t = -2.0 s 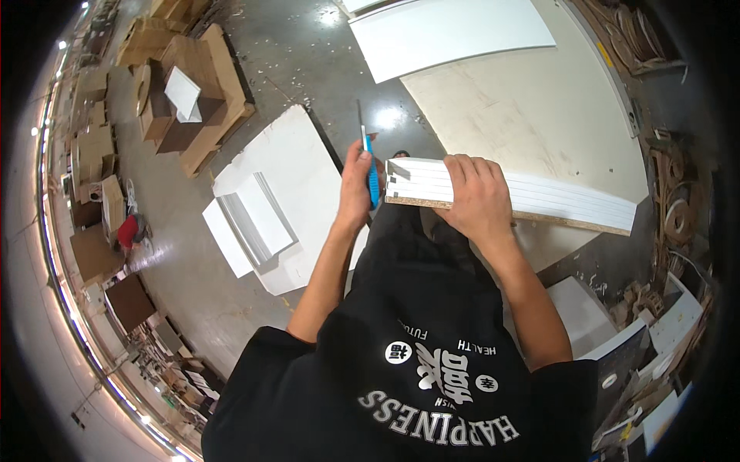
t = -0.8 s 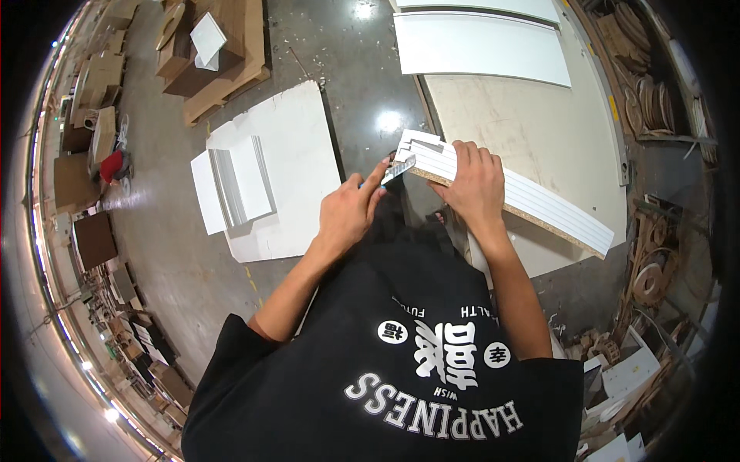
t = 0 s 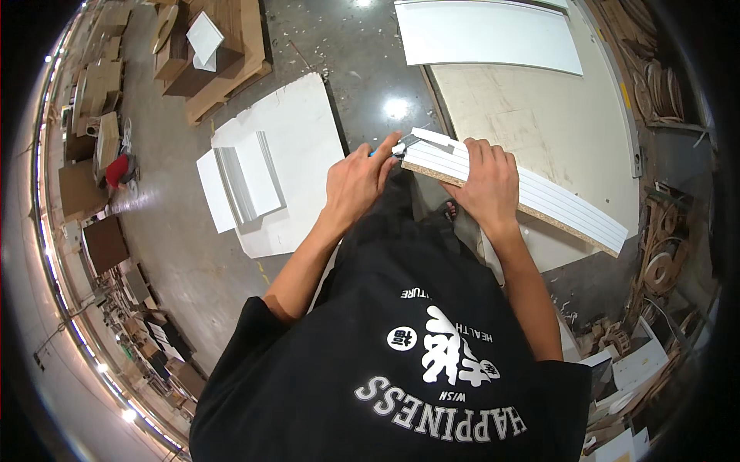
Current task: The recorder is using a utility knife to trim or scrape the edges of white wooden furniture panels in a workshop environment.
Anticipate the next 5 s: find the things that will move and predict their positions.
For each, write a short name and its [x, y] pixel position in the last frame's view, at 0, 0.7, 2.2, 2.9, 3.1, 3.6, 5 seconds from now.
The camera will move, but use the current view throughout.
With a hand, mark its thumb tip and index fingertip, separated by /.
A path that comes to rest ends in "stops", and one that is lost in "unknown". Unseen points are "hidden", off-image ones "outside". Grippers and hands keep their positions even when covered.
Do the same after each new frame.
blue utility knife: [387, 148] [388, 153] [393, 157] [355, 162] [345, 164] [376, 185] [520, 121]
left hand: [392, 162]/[396, 134] [388, 163]/[394, 136] [387, 172]/[393, 146] [390, 146]/[419, 127] [385, 167]/[420, 157] [371, 189]/[406, 182] [403, 177]/[403, 136]
right hand: [447, 177]/[468, 143] [445, 178]/[468, 148] [448, 182]/[468, 149] [448, 183]/[469, 150] [449, 184]/[472, 150] [453, 187]/[471, 153] [590, 251]/[631, 228]

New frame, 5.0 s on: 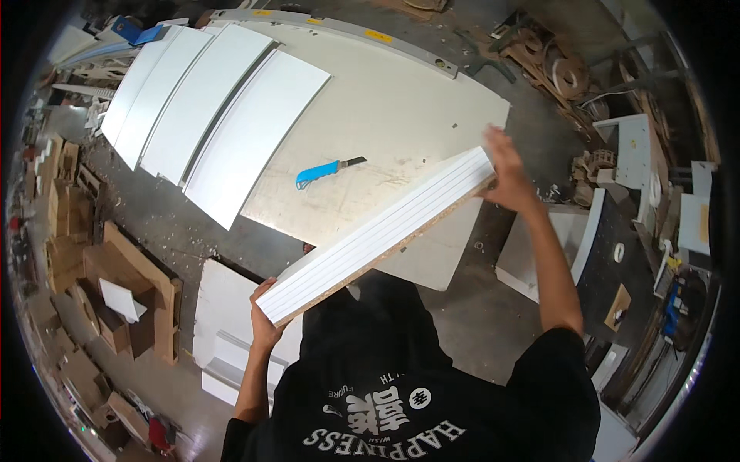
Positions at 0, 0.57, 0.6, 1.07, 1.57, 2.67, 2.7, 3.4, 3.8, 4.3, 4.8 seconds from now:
blue utility knife: [327, 170] [327, 170] [327, 170] [327, 170] [327, 170] [327, 170] [327, 170] [327, 170] [327, 170] [340, 166] [252, 231]
stack of white panels: [379, 234] [371, 221] [368, 219] [384, 254] [386, 217] [394, 218] [391, 218] [396, 214] [390, 231] [385, 235] [391, 231]
left hand: [298, 308]/[270, 284] [297, 300]/[278, 272] [297, 296]/[276, 268] [289, 267]/[287, 254] [291, 248]/[302, 246] [266, 272]/[275, 236] [264, 277]/[272, 238] [319, 277]/[275, 241] [303, 270]/[282, 237] [338, 186]/[334, 162] [256, 237]/[257, 228]
right hand: [477, 188]/[484, 131] [468, 186]/[467, 161] [470, 187]/[470, 163] [468, 168]/[455, 183] [492, 165]/[474, 184] [522, 173]/[498, 170] [526, 174]/[501, 168] [516, 185]/[520, 167] [332, 271]/[322, 207] [331, 264]/[327, 222] [329, 261]/[325, 222]

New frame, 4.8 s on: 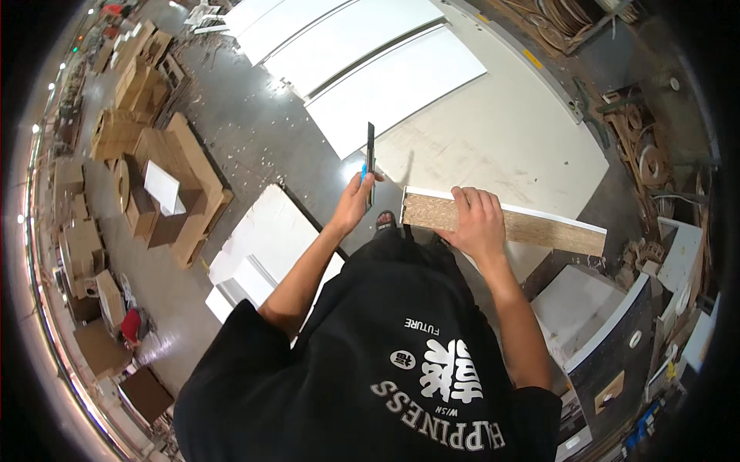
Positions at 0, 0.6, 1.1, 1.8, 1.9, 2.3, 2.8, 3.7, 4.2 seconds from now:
blue utility knife: [369, 169] [399, 183] [418, 156] [393, 231] [399, 235] [386, 231] [383, 218] [423, 136] [423, 136]
left hand: [372, 176]/[371, 170] [391, 178]/[396, 172] [421, 171]/[412, 166] [394, 245]/[388, 217] [402, 248]/[397, 217] [398, 244]/[398, 217] [391, 229]/[392, 204] [413, 208]/[422, 161] [411, 229]/[409, 186]
right hand: [439, 226]/[457, 190] [435, 225]/[449, 188] [443, 214]/[462, 175] [442, 221]/[460, 185] [444, 221]/[463, 184] [443, 222]/[461, 185] [443, 223]/[459, 187] [446, 225]/[465, 189] [499, 240]/[526, 198]

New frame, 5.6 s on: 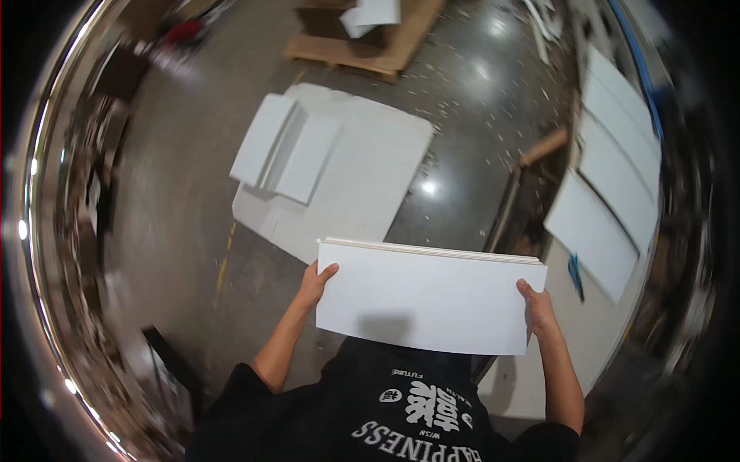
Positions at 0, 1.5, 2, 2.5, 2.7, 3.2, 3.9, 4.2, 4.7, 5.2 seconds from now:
blue utility knife: [576, 276] [576, 276] [576, 276] [576, 276] [576, 276] [576, 276] [572, 282] [550, 309] [626, 165] [598, 236]
stack of white panels: [428, 298] [315, 164] [306, 158] [306, 158] [306, 158] [306, 158] hidden hidden hidden hidden
white panel: [593, 236] [593, 236] [593, 236] [593, 236] [593, 236] [593, 236] [603, 247] [616, 250] stops
left hand: [336, 264]/[337, 260] [310, 221]/[325, 228] [311, 201]/[322, 210] [365, 242]/[369, 248] [369, 249]/[370, 249] [417, 179]/[413, 183] [568, 211]/[570, 210] [587, 197]/[589, 200] [608, 173]/[600, 175] [572, 230]/[576, 224]
right hand: [521, 280]/[519, 275] [344, 125]/[367, 128] [330, 135]/[344, 142] [412, 182]/[413, 189] [452, 192]/[447, 197] [524, 219]/[522, 217] [565, 268]/[553, 293] [544, 301]/[532, 315] [600, 158]/[617, 177] [564, 251]/[554, 246]

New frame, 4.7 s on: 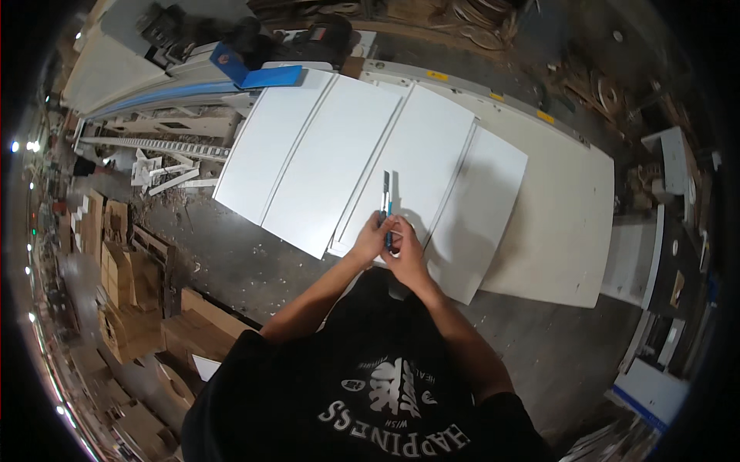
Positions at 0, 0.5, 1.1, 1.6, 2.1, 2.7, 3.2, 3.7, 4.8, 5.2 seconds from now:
blue utility knife: [387, 214] [475, 252] [575, 268] stops
white panel: [479, 214] [479, 214] [500, 217] [483, 190] [483, 190] hidden hidden hidden hidden hidden
white panel: [416, 167] [416, 167] [416, 167] [403, 174] [429, 184] [480, 210] hidden hidden hidden hidden
white panel: [332, 162] [332, 162] [332, 162] [326, 161] [334, 165] [332, 170] [459, 212] [472, 209] hidden hidden
white panel: [268, 148] [268, 148] [268, 148] [268, 148] [268, 148] [268, 148] [268, 148] [258, 150] [475, 206] [482, 204]
left hand: [392, 216]/[393, 221] [463, 272]/[453, 254] [430, 263]/[420, 238] [276, 177]/[248, 177] [254, 214]/[265, 220] [281, 241]/[283, 237] [408, 272]/[410, 271] [240, 208]/[238, 219] [411, 300]/[416, 297] [332, 183]/[306, 176]
right hand: [382, 245]/[400, 216] [482, 275]/[474, 275] [567, 267]/[572, 274] [430, 232]/[441, 225] [462, 218]/[458, 224] [479, 242]/[494, 246] [465, 258]/[475, 255] [472, 245]/[492, 236] [480, 255]/[493, 261] [406, 209]/[427, 203]

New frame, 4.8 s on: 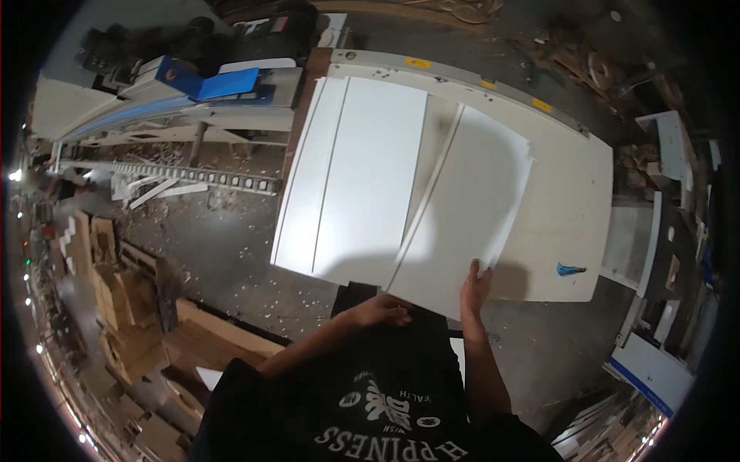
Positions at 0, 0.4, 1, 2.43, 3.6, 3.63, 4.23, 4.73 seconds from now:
blue utility knife: [569, 270] [569, 270] [569, 270] [569, 270] [572, 230] [572, 231] [580, 235] [580, 235]
pair of white panels: [353, 185] [355, 177] [353, 171] [465, 207] hidden hidden hidden hidden
stack of white panels: hidden hidden hidden hidden [440, 216] [439, 218] [520, 253] [509, 244]
left hand: [400, 315]/[406, 309] [307, 197]/[279, 189] [332, 206]/[294, 199] [410, 243]/[391, 238] [411, 269]/[394, 270] [414, 276]/[394, 277] [495, 265]/[461, 262] [462, 186]/[431, 180]
right hand: [471, 261]/[485, 264] [389, 219]/[412, 208] [357, 218]/[389, 208] [459, 274]/[473, 269] [557, 238]/[571, 226] [558, 235]/[573, 223] [568, 258]/[581, 243] [557, 283]/[547, 277]

